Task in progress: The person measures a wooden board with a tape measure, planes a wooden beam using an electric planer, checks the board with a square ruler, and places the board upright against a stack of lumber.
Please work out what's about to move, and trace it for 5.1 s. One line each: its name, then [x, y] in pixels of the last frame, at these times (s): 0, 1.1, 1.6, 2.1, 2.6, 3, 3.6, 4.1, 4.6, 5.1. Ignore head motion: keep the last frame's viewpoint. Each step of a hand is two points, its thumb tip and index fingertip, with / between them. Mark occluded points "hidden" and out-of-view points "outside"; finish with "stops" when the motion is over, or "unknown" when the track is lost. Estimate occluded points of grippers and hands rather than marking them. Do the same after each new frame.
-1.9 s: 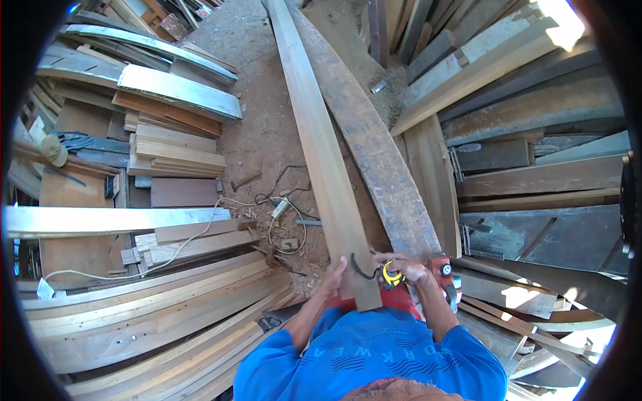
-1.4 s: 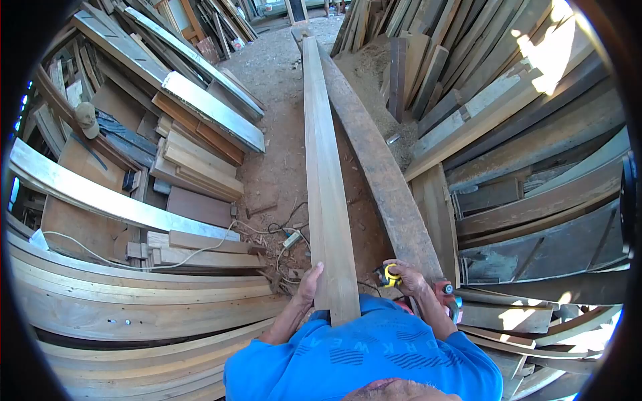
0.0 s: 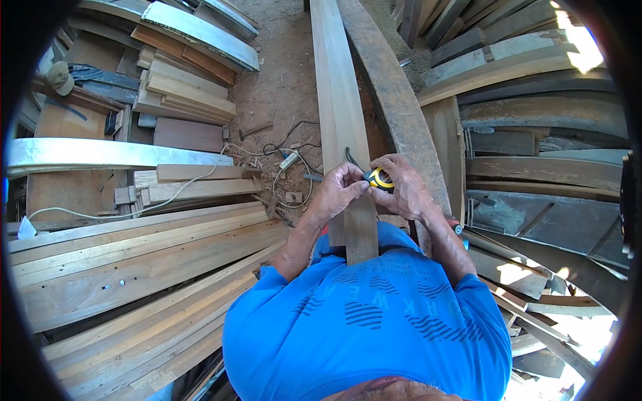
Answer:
long pale wooden board: [342, 125] [342, 125] [342, 125] [322, 84] [307, 123] [321, 146] [321, 152] [321, 151] [319, 127] [321, 124]
yellow and black tape measure: [380, 179] [428, 140] [419, 123] [393, 88] [385, 110] [366, 124] [371, 127] [371, 127] [372, 120] [361, 76]
left hand: [367, 181]/[363, 177] [322, 142]/[321, 147] [320, 126]/[318, 129] [323, 140]/[320, 138] [308, 243]/[306, 234] [318, 277]/[317, 270] [316, 275]/[315, 270] [316, 273]/[315, 268] [314, 246]/[312, 252] [314, 255]/[314, 262]
right hand: [376, 191]/[377, 165] [420, 146]/[431, 128] [416, 130]/[410, 118] [390, 90]/[386, 84] [383, 111]/[381, 106] [364, 126]/[363, 121] [369, 130]/[367, 124] [369, 130]/[367, 124] [370, 121]/[368, 116] [360, 77]/[359, 74]

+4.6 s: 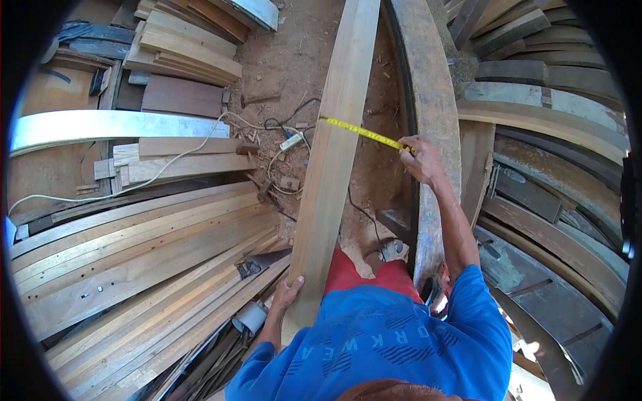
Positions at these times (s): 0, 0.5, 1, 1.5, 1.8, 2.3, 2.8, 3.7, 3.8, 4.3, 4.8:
long pale wooden board: [336, 135] [339, 127] [337, 129] [336, 132] [336, 141] [341, 108] [334, 88] [328, 127] [323, 164] [309, 189] [304, 211]
yellow and black tape measure: [407, 150] [406, 83] [411, 86] [410, 96] [376, 198] [349, 219] [338, 203] [357, 242] [366, 248] [295, 294] [366, 284]
left hand: [303, 278]/[300, 275] [302, 282]/[301, 282] [301, 281]/[301, 282] [302, 281]/[301, 281] [301, 281]/[300, 281] [301, 278]/[300, 281] [276, 276]/[284, 273] [278, 274]/[275, 238] [277, 283]/[270, 246] [285, 284]/[288, 273] [251, 270]/[265, 248]
right hand: [405, 151]/[404, 142] [405, 84]/[404, 78] [407, 89]/[406, 78] [405, 96]/[405, 87] [371, 183]/[371, 187] [341, 204]/[336, 210] [321, 207]/[318, 192] [348, 254]/[349, 229] [365, 255]/[363, 227] [287, 318]/[281, 275] [357, 295]/[356, 269]

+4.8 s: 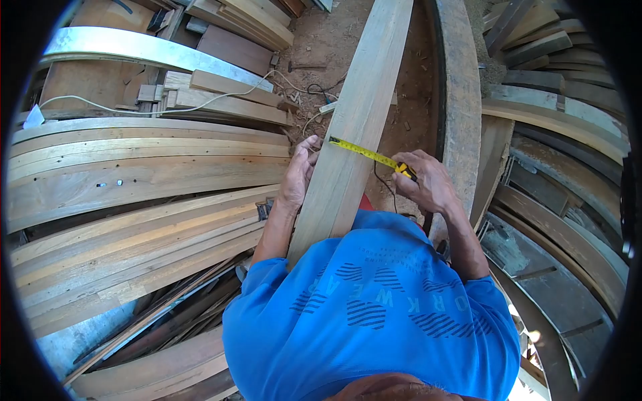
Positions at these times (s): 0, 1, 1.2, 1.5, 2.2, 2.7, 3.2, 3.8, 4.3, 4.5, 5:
long pale wooden board: [365, 100] [362, 111] [362, 112] [368, 93] [387, 59] [380, 72] [377, 74] [374, 86] [368, 98] [366, 103] [364, 114]
yellow and black tape measure: [405, 171] [400, 173] [406, 177] [427, 184] [456, 95] [449, 95] [448, 96] [441, 129] [415, 153] [416, 160] [413, 165]
left hand: [305, 148]/[318, 139] [321, 137]/[329, 149] [320, 139]/[327, 149] [326, 152]/[331, 148] [336, 163]/[335, 127] [335, 165]/[328, 128] [333, 166]/[327, 131] [326, 138]/[337, 142] [315, 125]/[332, 130] [326, 129]/[325, 137] [327, 128]/[324, 138]
right hand: [397, 178]/[397, 160] [397, 183]/[399, 160] [401, 186]/[403, 160] [421, 191]/[422, 172] [453, 98]/[453, 83] [447, 99]/[445, 85] [448, 99]/[445, 86] [439, 133]/[433, 127] [411, 155]/[409, 146] [411, 162]/[408, 151] [409, 167]/[410, 150]

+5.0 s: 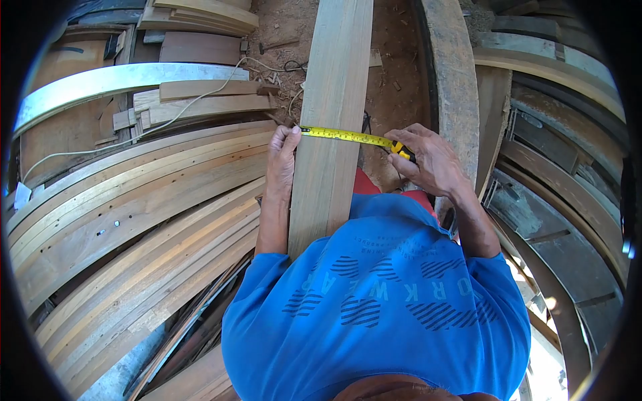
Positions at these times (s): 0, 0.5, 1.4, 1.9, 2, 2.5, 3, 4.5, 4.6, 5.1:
long pale wooden board: [335, 100] [336, 90] [347, 33] [358, 63] [364, 66] [390, 56] [463, 84] hidden hidden [590, 80]
yellow and black tape measure: [401, 150] [408, 140] [392, 134] [386, 132] stops
left hand: [296, 127]/[295, 138] [290, 138]/[310, 135] [309, 159]/[310, 117] [323, 233]/[328, 190] [322, 264]/[333, 225] [354, 212]/[371, 204] [394, 262]/[509, 222] unknown
right hand: [395, 159]/[395, 136] [406, 142]/[407, 117] [348, 167]/[331, 162] [366, 129]/[327, 152] [371, 118]/[332, 144] [391, 82]/[374, 89] [549, 124]/[511, 69] [570, 245]/[584, 196] [570, 245]/[582, 202] [568, 252]/[567, 216]

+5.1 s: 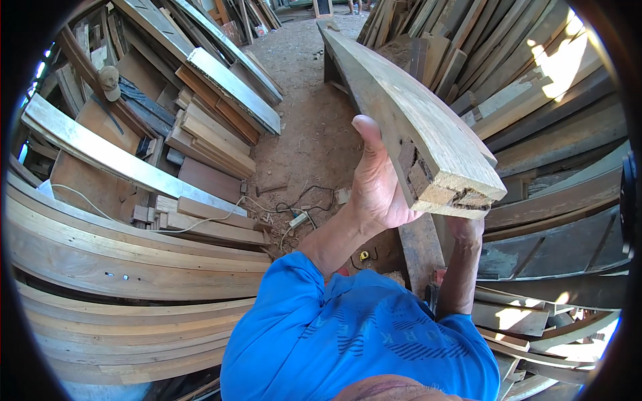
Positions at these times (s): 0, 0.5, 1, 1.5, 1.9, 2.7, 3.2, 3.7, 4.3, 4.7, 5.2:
long pale wooden board: [406, 105] [375, 150] [373, 168] [386, 169] [387, 175] [378, 117] stops
red corded electric planer: [436, 286] [436, 286] [436, 286] [436, 286] [445, 286] [446, 227] [430, 252] [417, 209] [401, 173] [392, 149] [378, 112]
left hand: [336, 124]/[430, 106] [412, 249]/[415, 249] [399, 268]/[391, 258] [414, 226]/[405, 219] [415, 242]/[410, 239] [420, 329]/[423, 327] [351, 300]/[349, 295] [345, 291]/[340, 288] [335, 265]/[329, 265] [320, 254]/[315, 255] [306, 210]/[301, 211]
right hand: [463, 190]/[448, 177] [429, 239]/[428, 228] [386, 281]/[394, 279] [425, 232]/[426, 229] [449, 290]/[457, 286] [461, 231]/[450, 235] [438, 260]/[432, 266] [420, 208]/[419, 218] [406, 164]/[406, 179] [395, 136]/[394, 149] [378, 100]/[379, 112]

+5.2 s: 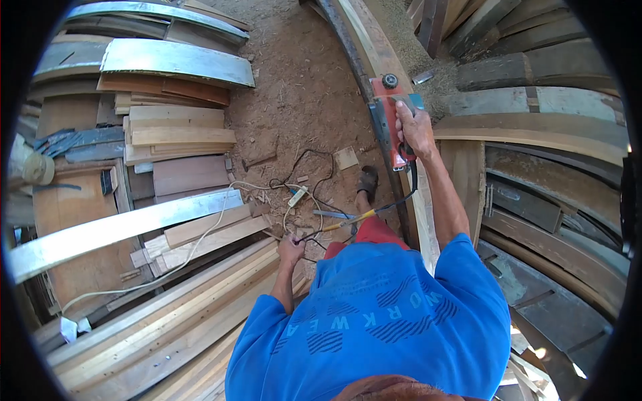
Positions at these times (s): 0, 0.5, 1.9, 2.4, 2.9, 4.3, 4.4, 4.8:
red corded electric planer: [394, 118] [373, 43] outside outside outside outside stops
left hand: [302, 242]/[297, 242] [276, 187]/[271, 189] [268, 70]/[264, 74] [270, 38]/[266, 41] [279, 16]/[277, 19] outside stops
right hand: [398, 104]/[397, 120] [371, 32]/[373, 51] outside outside outside outside stops

